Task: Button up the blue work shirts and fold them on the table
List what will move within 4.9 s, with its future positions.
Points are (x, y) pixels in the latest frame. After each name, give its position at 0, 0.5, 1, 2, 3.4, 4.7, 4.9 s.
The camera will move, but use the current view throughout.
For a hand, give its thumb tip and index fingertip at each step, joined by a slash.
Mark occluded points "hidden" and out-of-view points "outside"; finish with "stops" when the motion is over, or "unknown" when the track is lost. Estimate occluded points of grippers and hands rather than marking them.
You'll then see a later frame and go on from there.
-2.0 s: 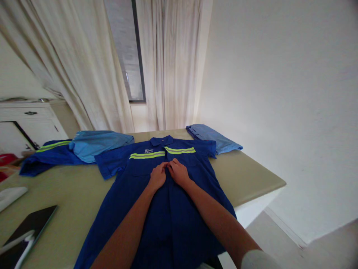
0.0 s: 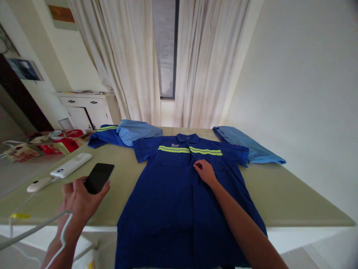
dark blue work shirt with reflective stripes: (189, 190) (189, 190) (189, 190) (189, 190) (189, 190) (193, 180) (193, 182)
black smartphone: (96, 182) (109, 180) (111, 184) (113, 186) (101, 181) stops
left hand: (108, 181)/(86, 177) (120, 184)/(94, 173) (123, 189)/(92, 173) (124, 189)/(96, 175) (157, 176)/(156, 167) (192, 165)/(195, 162) (192, 166)/(195, 165)

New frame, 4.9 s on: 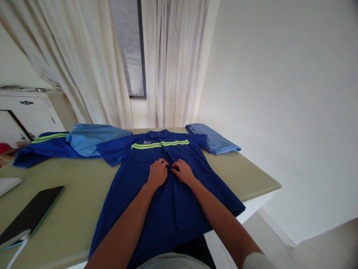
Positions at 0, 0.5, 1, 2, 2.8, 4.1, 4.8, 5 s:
dark blue work shirt with reflective stripes: (167, 183) (166, 182) (165, 177) stops
left hand: (165, 167)/(169, 165) (165, 163)/(167, 165) (170, 164)/(171, 161) (170, 168)/(168, 173) (173, 166)/(172, 167) (181, 183)/(178, 171) (181, 182)/(177, 169) (180, 182)/(176, 168)
right hand: (171, 170)/(171, 169) (169, 167)/(169, 168) (173, 167)/(172, 165) (169, 181)/(170, 177) (174, 170)/(175, 168) unknown

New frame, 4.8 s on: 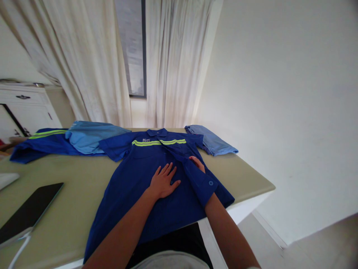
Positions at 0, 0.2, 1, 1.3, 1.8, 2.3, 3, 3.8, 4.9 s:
left hand: (180, 181)/(177, 169) (180, 181)/(176, 168) (166, 171)/(167, 177) (168, 179)/(169, 179) (168, 183)/(167, 182) (166, 181)/(169, 183) stops
right hand: (190, 164)/(191, 158) (190, 165)/(190, 159) (175, 178)/(172, 175) (177, 173)/(173, 174) (171, 181)/(172, 180) (172, 181)/(172, 181) (171, 178)/(171, 177) (171, 178)/(171, 179) (171, 180)/(170, 180)

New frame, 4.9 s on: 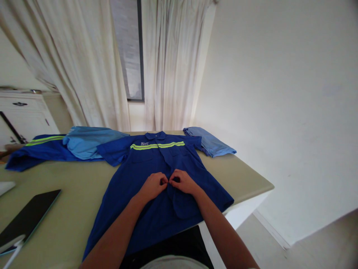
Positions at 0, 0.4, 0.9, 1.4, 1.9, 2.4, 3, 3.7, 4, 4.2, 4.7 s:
left hand: (165, 184)/(167, 184) (165, 185)/(167, 185) (165, 185)/(167, 187) (165, 186)/(168, 186) (167, 187)/(167, 189) (167, 185)/(167, 188) (168, 182)/(166, 183) (169, 181)/(167, 184) (177, 199)/(176, 194) (176, 206)/(180, 206) (174, 211)/(176, 199)
right hand: (170, 182)/(169, 182) (171, 184)/(169, 183) (171, 184)/(169, 183) (172, 183)/(170, 183) (172, 185)/(170, 184) (172, 186)/(169, 184) (169, 179)/(169, 179) (174, 179)/(171, 175) (175, 175)/(176, 174) (176, 183)/(177, 180) (173, 174)/(168, 170)

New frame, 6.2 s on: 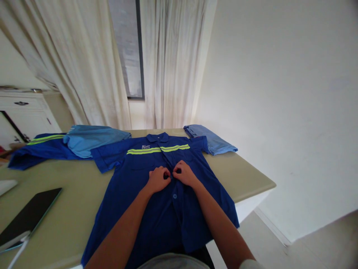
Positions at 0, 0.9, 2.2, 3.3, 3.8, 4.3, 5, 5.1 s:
right hand: (174, 172)/(174, 171) (173, 173)/(172, 171) (172, 169)/(173, 170) (173, 172)/(173, 172) (174, 170)/(174, 171) (175, 172)/(175, 169) (179, 170)/(177, 165) (179, 170)/(177, 164)

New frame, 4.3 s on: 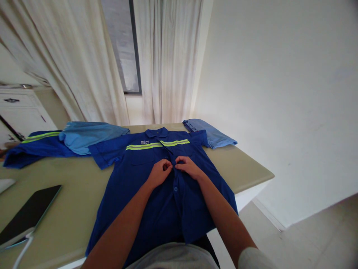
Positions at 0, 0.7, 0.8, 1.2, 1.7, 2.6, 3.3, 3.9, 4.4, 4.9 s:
right hand: (175, 167)/(175, 164) (179, 165)/(177, 160) (180, 165)/(177, 159) (180, 164)/(176, 155) (175, 163)/(176, 161) (175, 169)/(174, 167) stops

